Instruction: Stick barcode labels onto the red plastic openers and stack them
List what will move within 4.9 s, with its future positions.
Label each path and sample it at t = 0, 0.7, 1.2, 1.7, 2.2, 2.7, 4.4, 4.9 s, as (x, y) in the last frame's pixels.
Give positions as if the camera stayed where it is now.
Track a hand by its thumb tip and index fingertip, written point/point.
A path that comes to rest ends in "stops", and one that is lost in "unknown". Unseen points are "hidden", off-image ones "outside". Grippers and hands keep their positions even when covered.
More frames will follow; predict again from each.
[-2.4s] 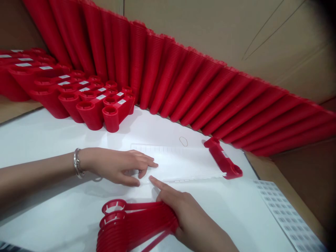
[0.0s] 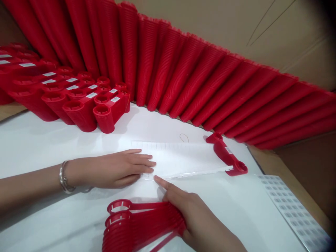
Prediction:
bunch of red plastic openers: (143, 225) (142, 226) (141, 224) (140, 222) (139, 222) (136, 230) outside (335, 167)
barcode label sheet: (178, 160) (179, 158) (178, 159) (177, 159) (176, 158) (174, 158) (177, 164) (148, 174)
left hand: (138, 177)/(155, 173) (141, 178)/(155, 172) (142, 179)/(137, 186) (144, 176)/(143, 181) (145, 179)/(143, 181) (145, 177)/(143, 180) (166, 189)/(180, 166) unknown

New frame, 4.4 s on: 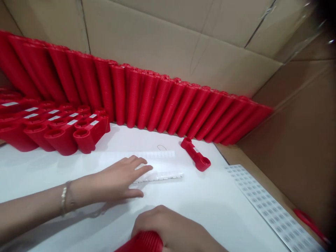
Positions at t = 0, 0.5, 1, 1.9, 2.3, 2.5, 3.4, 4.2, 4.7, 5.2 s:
bunch of red plastic openers: (143, 244) (230, 148) (199, 155) (177, 162) (174, 164) (175, 165) (174, 166) (177, 167) (179, 163) (173, 165)
barcode label sheet: (144, 167) (126, 182) (105, 200) (118, 178) stops
small barcode label: hidden hidden hidden hidden (183, 177) (181, 175) (176, 174) (175, 171) (174, 174) (172, 188)
right hand: outside (210, 164)/(208, 162) (197, 174)/(192, 167) (193, 182)/(187, 177) (191, 184)/(188, 180) (192, 185)/(189, 179) (190, 187)/(188, 183) (188, 186)/(185, 183) (189, 183)/(179, 170) (188, 183)/(175, 168)

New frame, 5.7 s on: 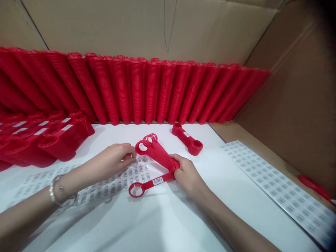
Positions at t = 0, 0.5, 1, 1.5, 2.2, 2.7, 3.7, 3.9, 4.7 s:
bunch of red plastic openers: (159, 158) (161, 159) (161, 160) (160, 161) (156, 162) (158, 160) (157, 164) stops
small barcode label: (158, 181) (157, 180) (156, 183) (155, 184) (152, 188) (158, 178) (156, 181) (156, 182) (154, 186)
small barcode label: hidden (160, 166) (159, 161) (158, 162) (155, 161) (158, 162) (154, 175) (154, 175) (152, 179)
left hand: (136, 159)/(133, 163) (159, 162)/(152, 170) (157, 158)/(151, 165) (155, 163)/(151, 165) (147, 149)/(140, 139) (135, 153)/(141, 152) (132, 155)/(130, 159) (130, 157)/(126, 160) (155, 160)/(150, 168)
right hand: (177, 172)/(162, 161) (177, 170)/(163, 159) (177, 172)/(163, 164) (175, 174)/(160, 163) (171, 177)/(154, 163) (177, 172)/(162, 152) (175, 173)/(159, 155) (176, 173)/(160, 155) (173, 174)/(158, 155)

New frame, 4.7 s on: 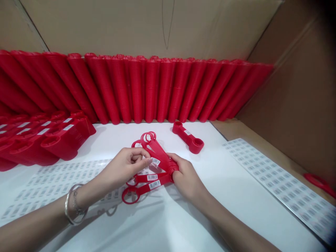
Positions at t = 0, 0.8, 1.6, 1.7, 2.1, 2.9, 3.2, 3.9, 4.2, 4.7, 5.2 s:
bunch of red plastic openers: (158, 165) (157, 165) (155, 165) (155, 165) (155, 169) (154, 171) (154, 172) (154, 174) (154, 174) (154, 174) (154, 178)
small barcode label: (154, 185) (151, 188) (153, 186) (154, 184) (153, 186) (154, 188) (152, 189) (151, 192) (151, 192) (151, 193) (149, 198)
small barcode label: (152, 177) (149, 181) (151, 179) (152, 178) (151, 181) (151, 183) (150, 184) (149, 187) (149, 187) (149, 188) (146, 191)
small barcode label: (155, 162) (153, 163) (154, 160) (153, 162) (149, 173) (150, 174) (149, 175) (148, 178) stops
small barcode label: hidden hidden hidden hidden hidden hidden (140, 162) (152, 165) (152, 167) (152, 164) (150, 162)
left hand: (154, 158)/(150, 166) (152, 165)/(144, 165) (133, 146)/(136, 140) (131, 151)/(137, 146) (135, 156)/(132, 161) (130, 158)/(127, 162) (139, 161)/(131, 168) (152, 163)/(145, 169) (154, 164)/(145, 169) (152, 163)/(146, 169) (154, 165)/(143, 163)
right hand: (173, 173)/(157, 154) (172, 178)/(153, 158) (171, 175)/(156, 156) (172, 175)/(157, 155) (171, 175)/(155, 158) (173, 176)/(155, 159) (172, 177)/(154, 161) (172, 179)/(154, 164) (172, 180)/(153, 165) (172, 180)/(152, 163) (168, 180)/(148, 164)

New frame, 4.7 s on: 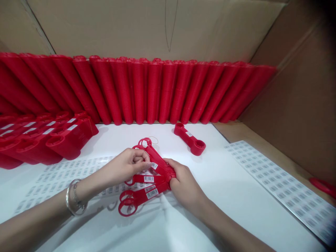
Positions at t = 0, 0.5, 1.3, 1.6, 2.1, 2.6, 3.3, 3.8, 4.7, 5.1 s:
small barcode label: (152, 193) (150, 199) (154, 188) (155, 189) (154, 191) (153, 193) (151, 196) (151, 197) (153, 192) (156, 187)
small barcode label: hidden hidden hidden hidden hidden (147, 167) (153, 165) (153, 164) (153, 162) (153, 166)
left hand: (154, 164)/(148, 169) (155, 166)/(145, 163) (131, 153)/(137, 148) (140, 156)/(135, 163) (130, 157)/(129, 158) (146, 161)/(139, 167) (152, 162)/(149, 167) (150, 162)/(147, 165) (134, 148)/(138, 143) (134, 160)/(138, 161)
right hand: (173, 181)/(154, 164) (169, 181)/(150, 164) (172, 178)/(155, 158) (172, 177)/(156, 157) (173, 179)/(154, 159) (172, 179)/(154, 165) (170, 179)/(152, 162) (170, 180)/(151, 163) (170, 179)/(153, 160) (173, 176)/(157, 156)

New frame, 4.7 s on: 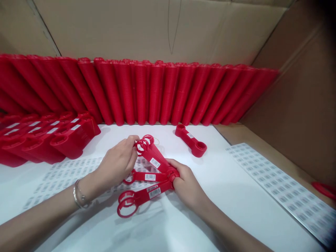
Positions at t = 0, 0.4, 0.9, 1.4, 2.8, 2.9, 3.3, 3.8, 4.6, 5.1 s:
small barcode label: (154, 193) (157, 188) (155, 192) (154, 192) (151, 200) (151, 201) (152, 198) (155, 191) (153, 197) (155, 191)
small barcode label: (152, 188) (155, 183) (153, 187) (152, 187) (149, 195) (149, 196) (150, 193) (153, 186) (151, 193) (153, 187)
small barcode label: (150, 177) (153, 176) (151, 178) (151, 179) (147, 184) (147, 184) (148, 182) (151, 176) (148, 183) (151, 178)
small barcode label: (155, 162) (154, 167) (151, 171) (151, 173) hidden hidden hidden hidden hidden hidden
small barcode label: hidden hidden hidden (132, 153) (152, 165) (152, 164) (154, 162) (154, 166) (150, 174) (152, 170)
left hand: (136, 149)/(139, 143) (135, 160)/(139, 161) (131, 155)/(129, 157) (136, 151)/(129, 157) (155, 169)/(146, 164) (156, 168)/(145, 162) (146, 149)/(139, 140) (134, 160)/(139, 161) (129, 156)/(126, 159) (134, 154)/(127, 158)
right hand: (171, 179)/(155, 161) (174, 177)/(158, 157) (173, 180)/(156, 160) (174, 181)/(156, 164) (170, 182)/(151, 166) (171, 183)/(151, 167) (170, 182)/(151, 162) (172, 178)/(156, 157) (170, 182)/(152, 161) (173, 179)/(156, 159)

